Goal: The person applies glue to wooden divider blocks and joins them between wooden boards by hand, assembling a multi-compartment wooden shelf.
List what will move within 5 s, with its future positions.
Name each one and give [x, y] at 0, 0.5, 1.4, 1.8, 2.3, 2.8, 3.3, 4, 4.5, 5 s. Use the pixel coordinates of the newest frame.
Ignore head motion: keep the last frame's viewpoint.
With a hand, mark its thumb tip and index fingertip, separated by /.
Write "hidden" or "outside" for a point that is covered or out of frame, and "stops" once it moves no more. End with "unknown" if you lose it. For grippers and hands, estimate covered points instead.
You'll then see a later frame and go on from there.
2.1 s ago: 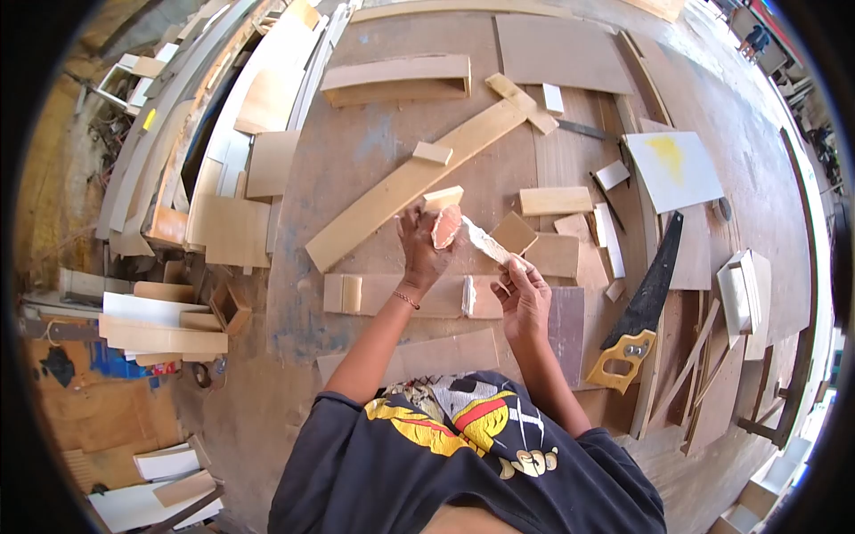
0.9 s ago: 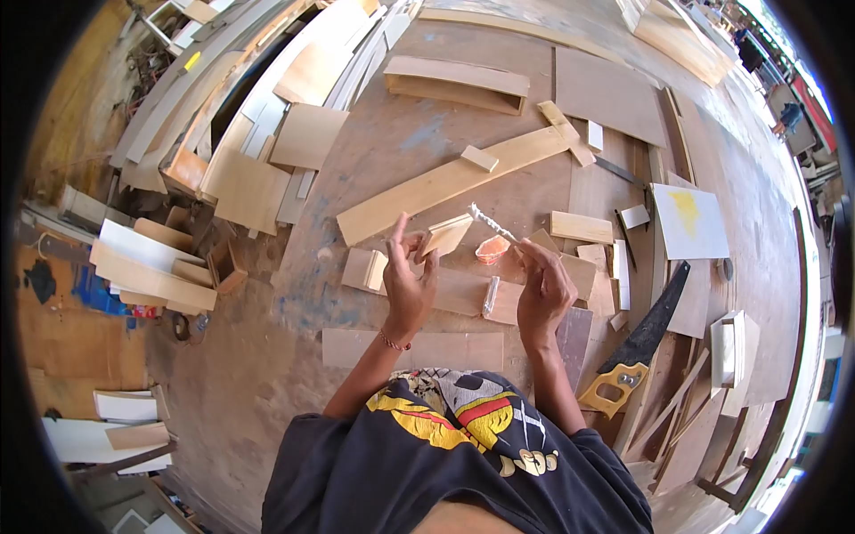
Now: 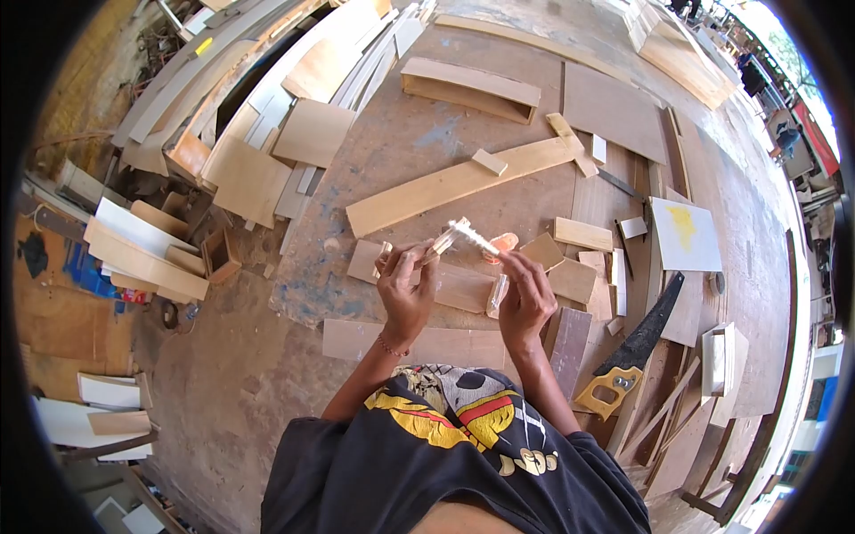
wooden glue spreader stick: [481, 242] [500, 233] [473, 244] [447, 265] [493, 236] [452, 262] [498, 230] [484, 254] [455, 275] [471, 250]
square wooden divider block: [444, 242] [452, 253] [448, 259] [453, 256] [458, 258] [452, 251] [450, 258] [444, 256] [435, 249] [438, 250]
left hand: [434, 257]/[430, 244] [445, 266]/[437, 254] [442, 273]/[440, 261] [439, 276]/[437, 265] [441, 276]/[441, 265] [440, 270]/[434, 262] [443, 270]/[437, 261] [423, 261]/[432, 260] [414, 254]/[423, 252] [417, 257]/[428, 250]
right hand: [511, 274]/[502, 256] [510, 264]/[513, 251] [489, 264]/[490, 255] [466, 287]/[468, 275] [505, 253]/[503, 246] [472, 279]/[468, 271] [507, 250]/[509, 245] [492, 269]/[497, 268] [472, 288]/[472, 289] [482, 263]/[487, 266]

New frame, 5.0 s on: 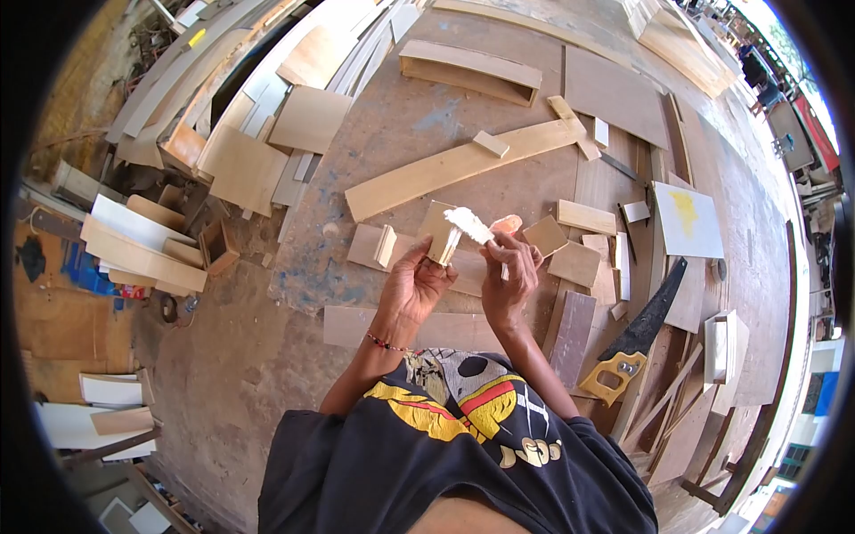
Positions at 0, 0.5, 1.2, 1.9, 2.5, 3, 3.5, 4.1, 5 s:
wooden glue spreader stick: [477, 231] [453, 269] [446, 268] [453, 267] [478, 232] [478, 224] [473, 237] [524, 225] [518, 223]
square wooden divider block: [442, 232] [431, 225] [423, 226] [442, 230] [445, 232] [445, 233] [445, 230] [456, 226] [433, 257]
left hand: [420, 239]/[432, 232] [406, 233]/[419, 227] [411, 233]/[412, 227] [415, 234]/[430, 230] [426, 234]/[434, 232] [423, 235]/[436, 231] [424, 231]/[433, 232] [454, 232]/[444, 232] [431, 275]/[422, 267]
right hand: [488, 245]/[494, 247] [473, 278]/[474, 280] [470, 270]/[469, 271] [469, 270]/[474, 266] [489, 249]/[494, 244] [495, 237]/[499, 239] [492, 246]/[494, 244] [539, 227]/[537, 222] [435, 294]/[463, 229]

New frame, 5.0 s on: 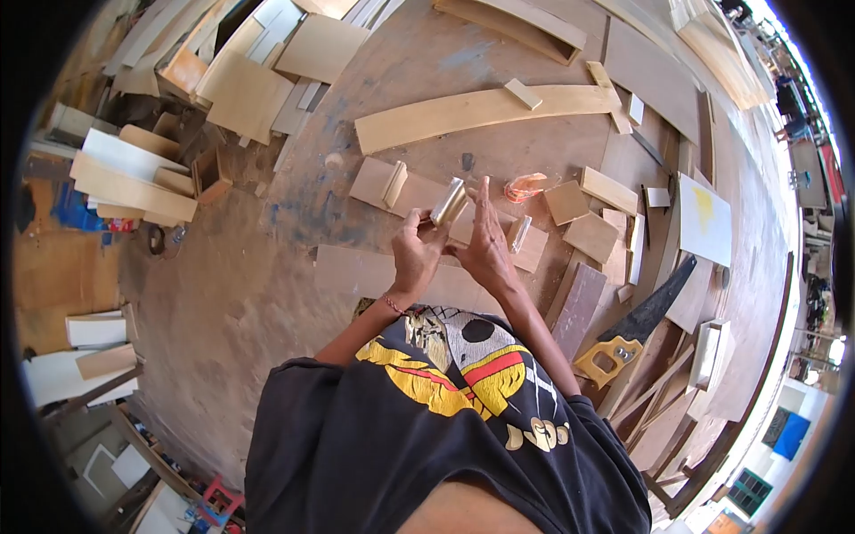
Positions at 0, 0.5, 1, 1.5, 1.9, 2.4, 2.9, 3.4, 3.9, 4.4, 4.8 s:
square wooden divider block: [450, 204] [466, 213] [459, 213] stops
left hand: [445, 224]/[435, 214] [418, 232]/[418, 219] [417, 253]/[424, 228] [423, 254]/[431, 226] [425, 251]/[437, 226] [424, 250]/[435, 226] [425, 249]/[438, 226] [421, 250]/[437, 227] [363, 223]/[354, 191] [381, 219]/[385, 143] [392, 220]/[393, 141]

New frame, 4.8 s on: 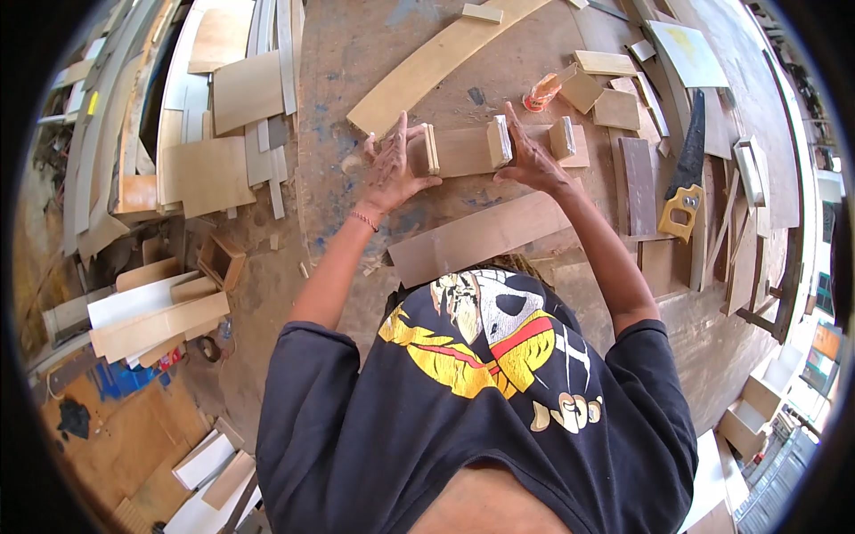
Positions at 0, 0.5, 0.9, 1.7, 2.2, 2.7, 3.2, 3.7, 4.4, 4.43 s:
left hand: [440, 186]/[400, 112] [442, 182]/[415, 119] stops
right hand: [496, 179]/[511, 103] [494, 178]/[512, 104] [492, 177]/[511, 104] [493, 177]/[511, 105] [491, 175]/[514, 106] [493, 174]/[512, 106] [494, 174]/[511, 107] [500, 185]/[524, 115] [508, 189]/[521, 139] [504, 187]/[520, 132]

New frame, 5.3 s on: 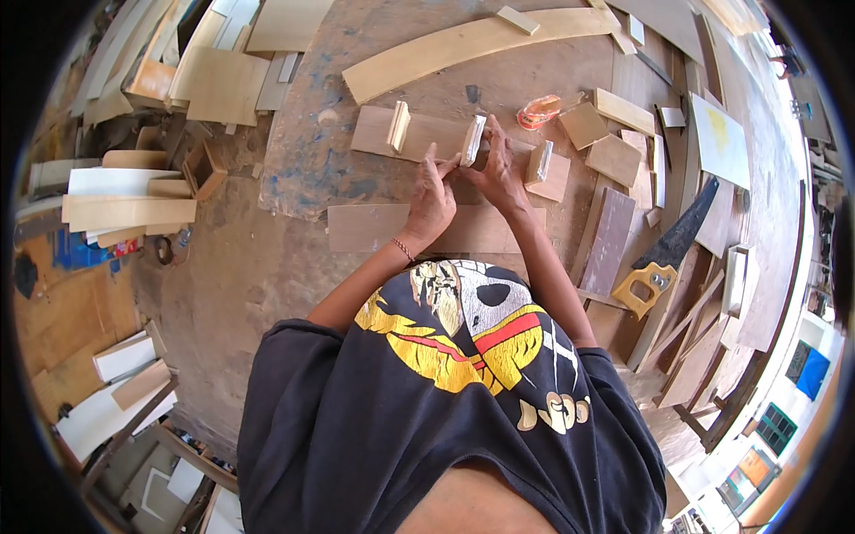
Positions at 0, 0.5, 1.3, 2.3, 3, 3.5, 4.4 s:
long thin plywood board: [437, 228] [437, 228] [433, 227] [444, 201] stops
left hand: [448, 182]/[436, 145] [445, 182]/[434, 145] [342, 237]/[325, 225] [336, 196]/[337, 177] [335, 187]/[339, 167] [342, 180]/[343, 150] [342, 174]/[348, 147]
right hand: [460, 170]/[494, 116] [454, 181]/[501, 116] [547, 235]/[557, 227] [554, 226]/[564, 220] [556, 224]/[564, 219] [551, 226]/[565, 209] [552, 224]/[565, 206]

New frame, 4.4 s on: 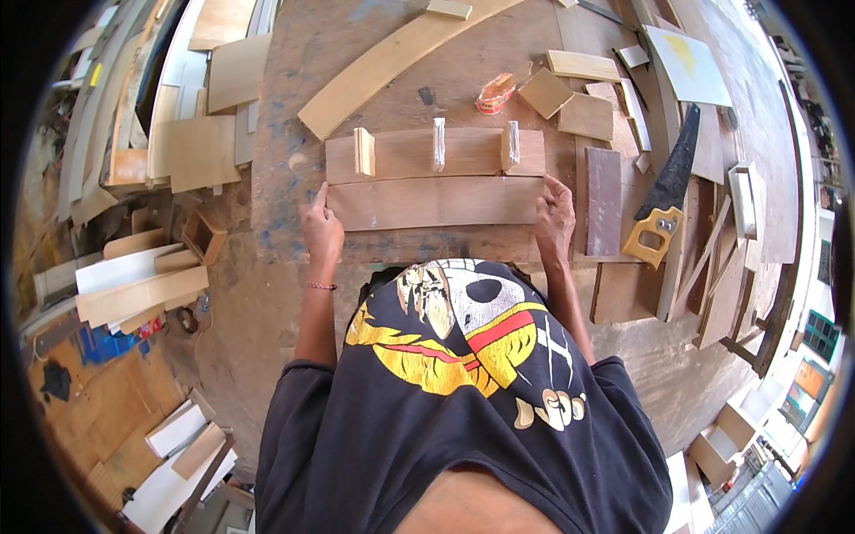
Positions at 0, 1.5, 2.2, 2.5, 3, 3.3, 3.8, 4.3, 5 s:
long thin plywood board: [437, 202] [436, 201] [436, 202] [438, 206] [447, 218] [443, 191] [431, 107] [434, 99] [437, 119]
left hand: [326, 211]/[325, 184] [327, 214]/[322, 190] [322, 211]/[313, 194] [327, 220]/[319, 203] [305, 264]/[309, 230] [294, 244]/[299, 217] [264, 133]/[270, 125] [278, 106]/[291, 117] [298, 131]/[304, 121]
right hand: [541, 200]/[549, 179] [548, 197]/[561, 180] [545, 192]/[560, 177] [554, 195]/[557, 183] [581, 216]/[576, 195] [593, 179]/[590, 170] [573, 83]/[562, 87] [573, 78]/[573, 95] [562, 110]/[553, 107]

